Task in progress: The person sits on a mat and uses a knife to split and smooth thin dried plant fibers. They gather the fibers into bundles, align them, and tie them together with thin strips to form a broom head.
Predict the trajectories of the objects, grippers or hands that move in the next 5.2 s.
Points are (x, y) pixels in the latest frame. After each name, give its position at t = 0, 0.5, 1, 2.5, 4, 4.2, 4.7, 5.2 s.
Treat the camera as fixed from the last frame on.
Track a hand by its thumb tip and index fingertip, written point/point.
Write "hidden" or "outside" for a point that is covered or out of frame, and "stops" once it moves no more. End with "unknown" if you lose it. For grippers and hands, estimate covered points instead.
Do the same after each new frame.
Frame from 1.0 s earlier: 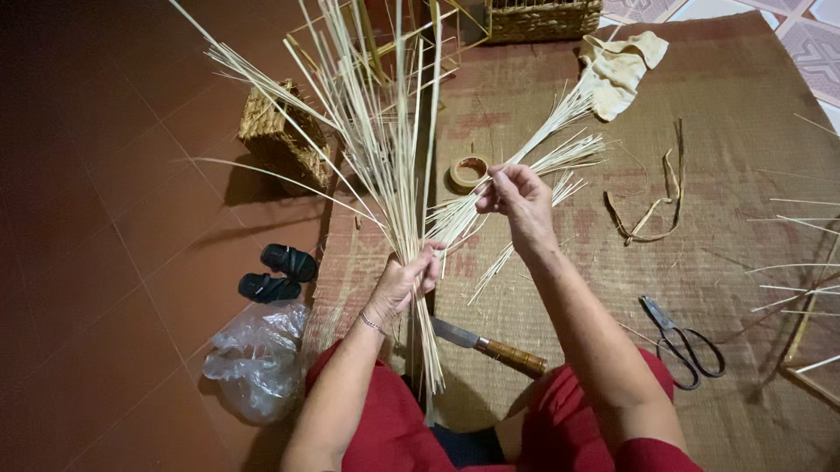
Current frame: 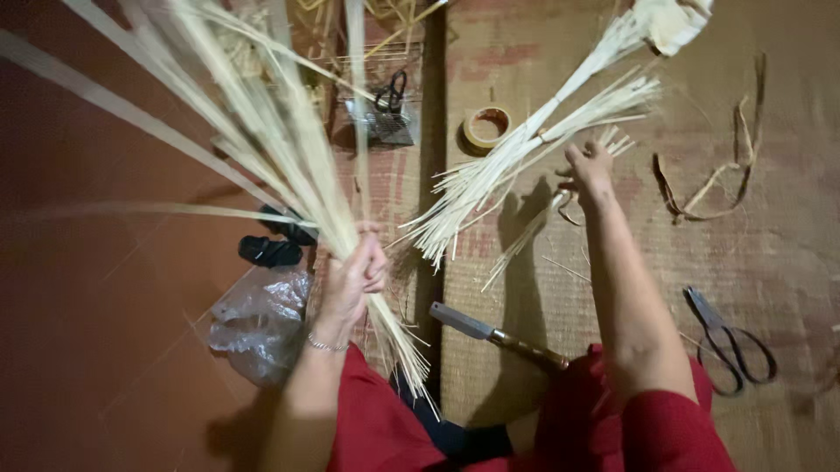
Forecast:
large bundle of long pale fiber strips: (319, 197) (402, 195) (481, 147) (497, 178) (512, 181) (505, 184) (491, 210) (470, 219)
single thin pale fiber strip: hidden hidden hidden hidden hidden hidden (738, 150) (721, 181)
left hand: (374, 233)/(384, 228) (432, 235)/(441, 230) (474, 238)/(470, 224) (481, 247)/(483, 235) (488, 256)/(485, 246) (487, 255)/(485, 240) (476, 273)/(489, 272) (471, 270)/(484, 266)
right hand: (570, 146)/(587, 140) (512, 178)/(498, 174) (408, 217)/(388, 196) (524, 173)/(527, 167) (544, 170)/(561, 163) (548, 187)/(550, 190) (607, 182)/(605, 174) (639, 168)/(632, 161)

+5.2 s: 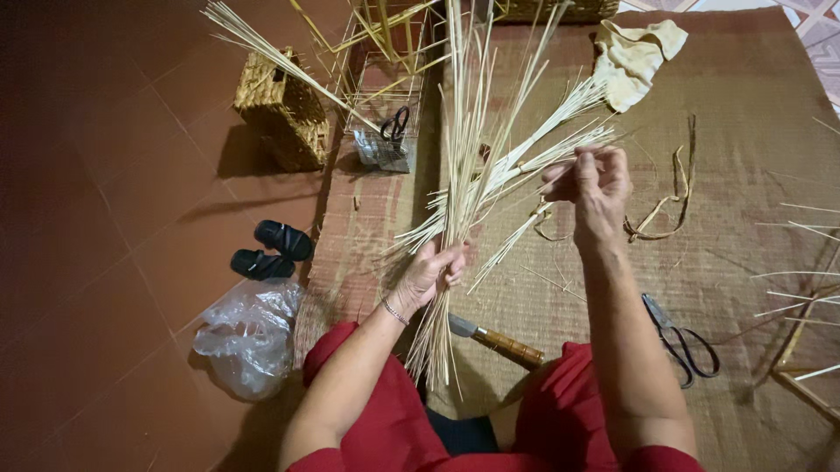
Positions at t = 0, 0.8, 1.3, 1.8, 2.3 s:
large bundle of long pale fiber strips: (459, 203) (457, 206) (460, 208) (458, 210) (445, 213)
single thin pale fiber strip: (642, 158) (633, 194) (626, 156) (519, 128) (533, 176)
right hand: (587, 150)/(582, 148) (507, 206)/(497, 209) (524, 196)/(517, 200) (498, 210)/(495, 219) (492, 210)/(482, 212)

